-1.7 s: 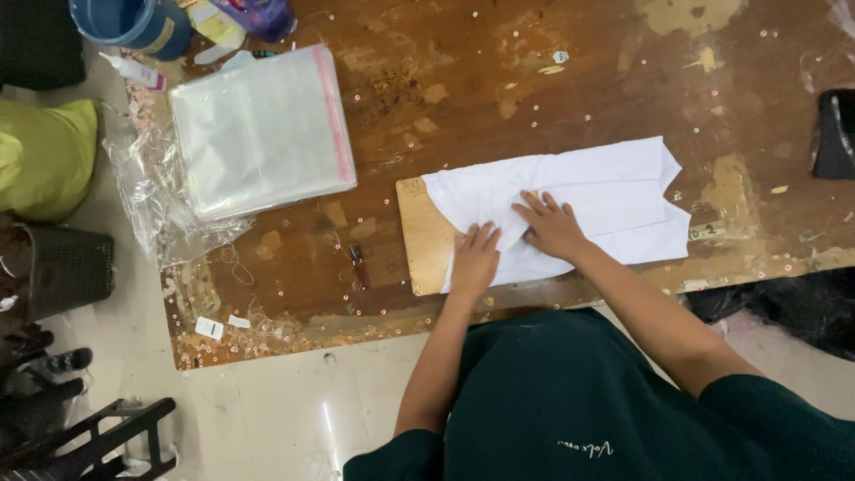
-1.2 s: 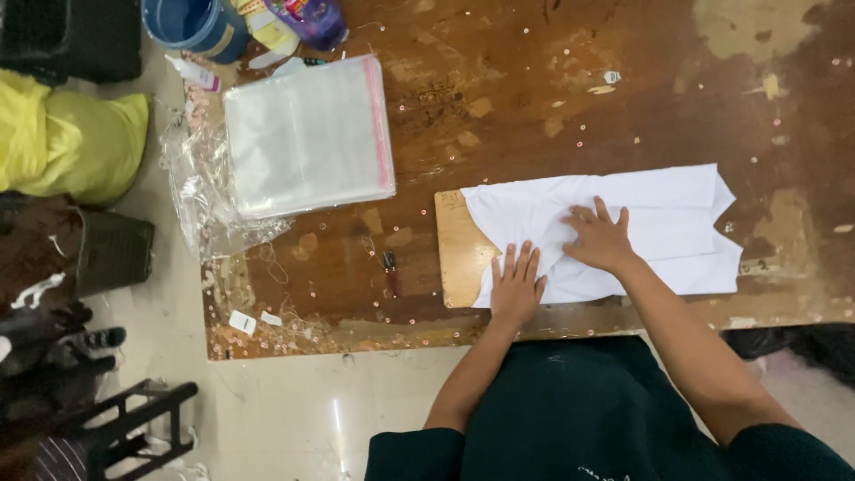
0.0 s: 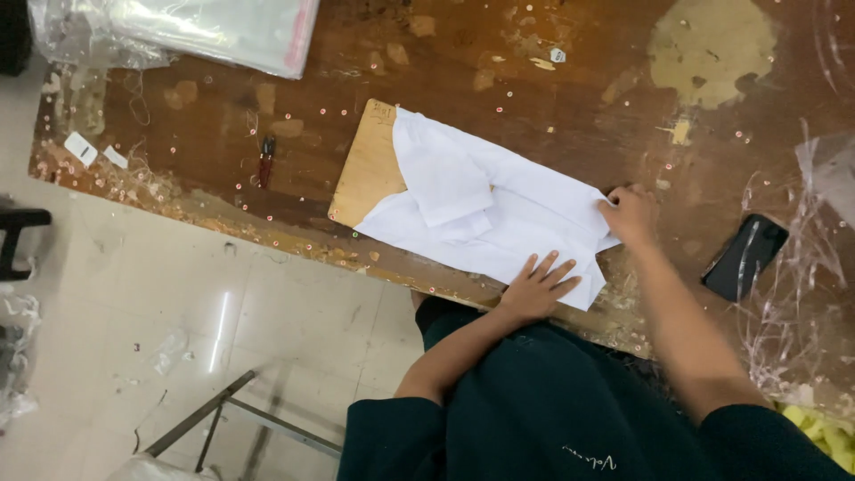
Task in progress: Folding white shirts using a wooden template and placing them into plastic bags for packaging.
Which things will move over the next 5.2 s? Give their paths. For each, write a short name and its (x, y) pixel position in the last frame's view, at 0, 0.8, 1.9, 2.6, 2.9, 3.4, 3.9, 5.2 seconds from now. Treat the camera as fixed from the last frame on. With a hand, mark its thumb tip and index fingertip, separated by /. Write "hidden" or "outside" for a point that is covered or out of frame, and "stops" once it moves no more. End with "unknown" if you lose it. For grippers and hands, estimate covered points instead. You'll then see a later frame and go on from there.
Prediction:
white collared shirt: (492, 211) (414, 194) (445, 172) (443, 167) (444, 171) (451, 170) (464, 171) (366, 185)
wooden folding board: (374, 167) (382, 164) (466, 244) (463, 244) (466, 243) (475, 249) (536, 256) (602, 164)
left hand: (561, 300)/(579, 278) (361, 226)/(364, 232) (378, 236)/(383, 229) (384, 210)/(387, 205) (389, 212)/(387, 206) (400, 210)/(388, 202) (426, 210)/(427, 215) (332, 202)/(331, 175)
right hand: (599, 200)/(612, 196) (404, 128)/(399, 115) (520, 197)/(512, 192) (502, 194)/(518, 192) (502, 195)/(513, 194) (492, 267)/(487, 268) (549, 283)/(542, 289) (393, 174)/(425, 149)

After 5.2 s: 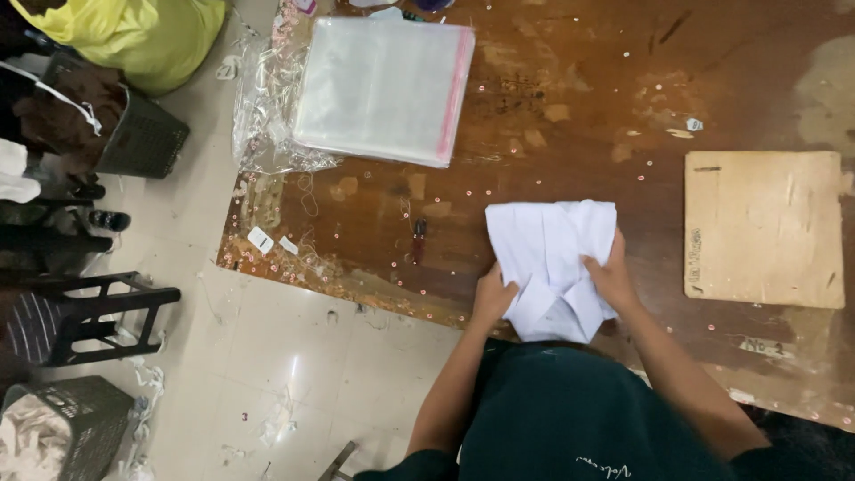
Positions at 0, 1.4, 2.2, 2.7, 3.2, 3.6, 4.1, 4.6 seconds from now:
white collared shirt: (550, 265) (570, 246) (691, 316) (731, 317) (680, 326) (618, 273) (614, 239) (633, 273)
clear plastic bag: (383, 91) (382, 80) (533, 246) (539, 234) (586, 236) (615, 242) (643, 258) (631, 271)
left hand: (518, 282)/(507, 256) (426, 124)/(427, 125) (581, 298)/(580, 289) (610, 262)/(614, 240) (645, 306)/(664, 295) (693, 339)/(707, 323) (710, 370)/(731, 352) (681, 351)/(681, 313)
right hand: (585, 254)/(610, 228) (570, 237)/(580, 249) (695, 313)/(702, 319) (722, 315)/(727, 318) (668, 329)/(663, 318) (625, 289)/(634, 282) (617, 258)/(622, 253) (616, 297)/(634, 263)

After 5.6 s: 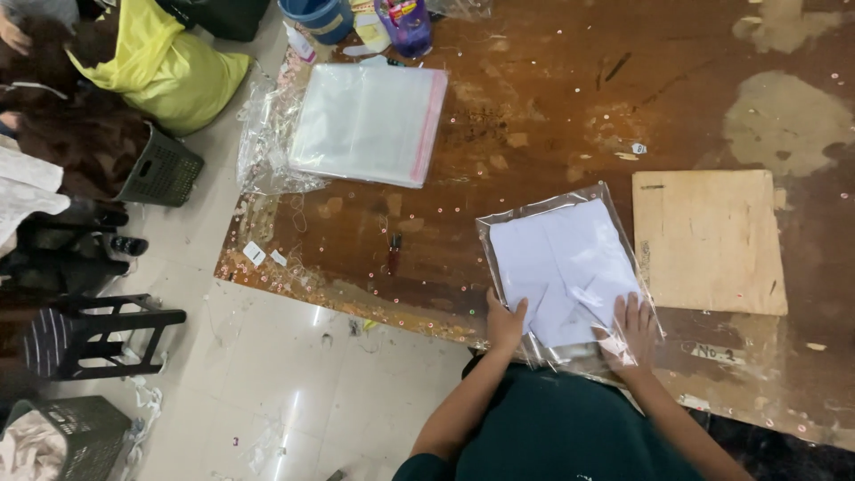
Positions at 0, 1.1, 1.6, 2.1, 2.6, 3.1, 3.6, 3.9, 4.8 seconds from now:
white collared shirt: (564, 270) (575, 210) (571, 218) (568, 223) (568, 219) (570, 220) (561, 237) (560, 252) (558, 258)
clear plastic bag: (566, 273) (576, 220) (573, 232) (570, 236) (570, 232) (570, 233) (563, 242) (560, 255) (558, 260)
left hand: (527, 301)/(496, 289) (528, 298)/(515, 263) (523, 315)/(523, 304) (522, 303)/(523, 305) (501, 290)/(510, 299) (489, 316)/(516, 306) (503, 292)/(503, 293) (497, 292)/(495, 293) (524, 328)/(528, 297)
right hand: (589, 328)/(617, 297) (593, 308)/(605, 287) (539, 326)/(536, 315) (527, 328)/(529, 325) (716, 310)/(730, 310) (602, 330)/(606, 293) (634, 320)/(628, 312) (623, 319)/(625, 322) (593, 340)/(601, 301)

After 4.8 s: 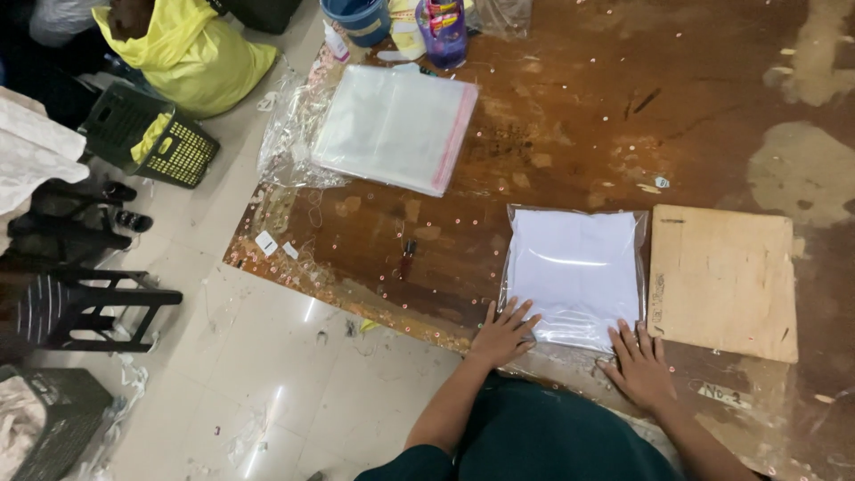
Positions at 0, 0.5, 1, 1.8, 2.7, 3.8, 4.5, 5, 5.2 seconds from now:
white collared shirt: (573, 275) (565, 270) (543, 297) hidden hidden hidden hidden hidden hidden
clear plastic bag: (573, 278) (565, 271) (548, 300) hidden hidden hidden hidden hidden hidden
left hand: (534, 341)/(540, 311) (540, 350)/(544, 320) (554, 383)/(568, 361) (547, 355)/(560, 340) (577, 376)/(576, 336) outside outside outside outside
right hand: (600, 361)/(612, 323) (602, 335)/(606, 312) (566, 265)/(583, 244) (689, 135)/(723, 113) (586, 376)/(587, 359) outside outside outside outside

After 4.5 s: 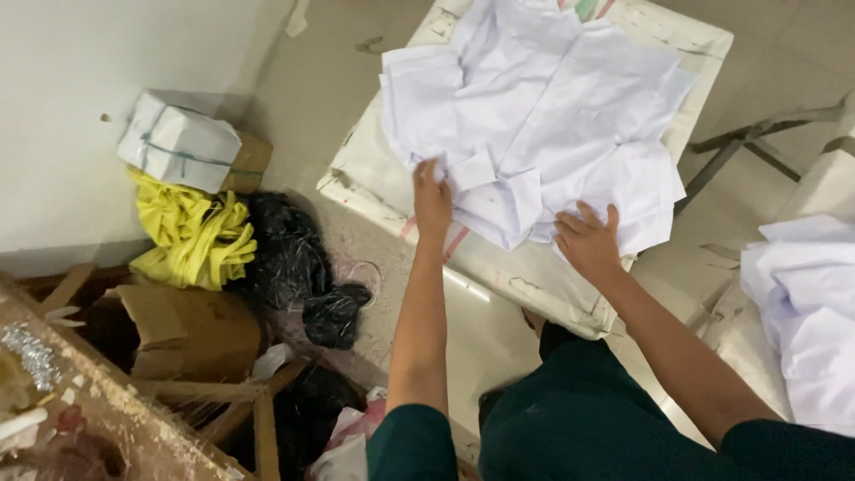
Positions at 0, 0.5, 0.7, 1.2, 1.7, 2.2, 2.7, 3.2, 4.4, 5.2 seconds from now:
white collared shirt: (534, 127) (519, 118) (430, 190) outside outside outside outside outside outside outside
left hand: (440, 181)/(431, 162) (400, 161)/(390, 151) (323, 266)/(315, 255) outside outside outside outside outside outside outside
right hand: (557, 234)/(556, 224) (566, 228)/(565, 224) (509, 270)/(499, 266) (380, 467)/(373, 466) outside outside outside outside outside outside

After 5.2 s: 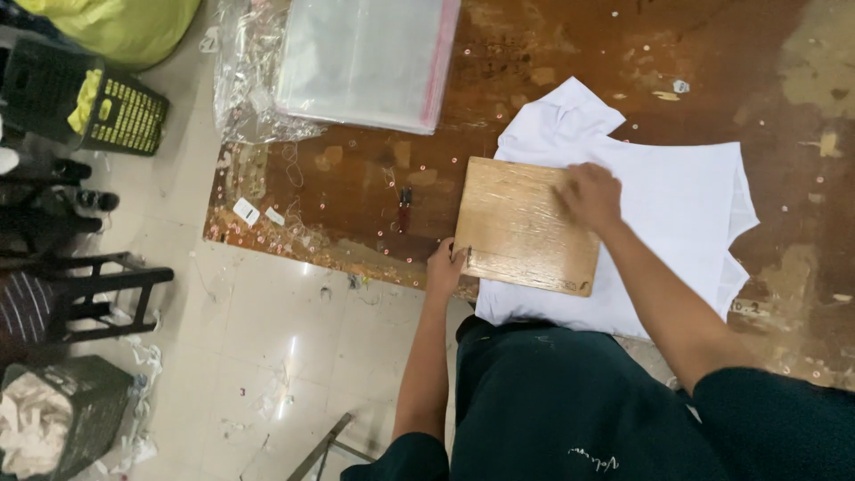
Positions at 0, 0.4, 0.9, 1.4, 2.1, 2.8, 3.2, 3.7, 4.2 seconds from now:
white collared shirt: (628, 234) (628, 232) (633, 230) (648, 226) (654, 207) (633, 209) (631, 226) (628, 242) (634, 238)
left hand: (465, 251)/(454, 242) (472, 250)/(457, 241) (515, 320)/(497, 298) (517, 271)/(520, 276) (556, 274)/(558, 254) (559, 119)/(537, 96) (532, 199)/(530, 204) (556, 243)/(556, 226) (561, 265)/(558, 236)
right hand: (566, 191)/(568, 177) (633, 308)/(644, 285) (711, 337)/(682, 350) (739, 318)/(704, 312) (677, 305)/(694, 288) (694, 165)/(697, 153) (718, 234)/(719, 221) (577, 236)/(576, 212) (573, 256)/(579, 229)

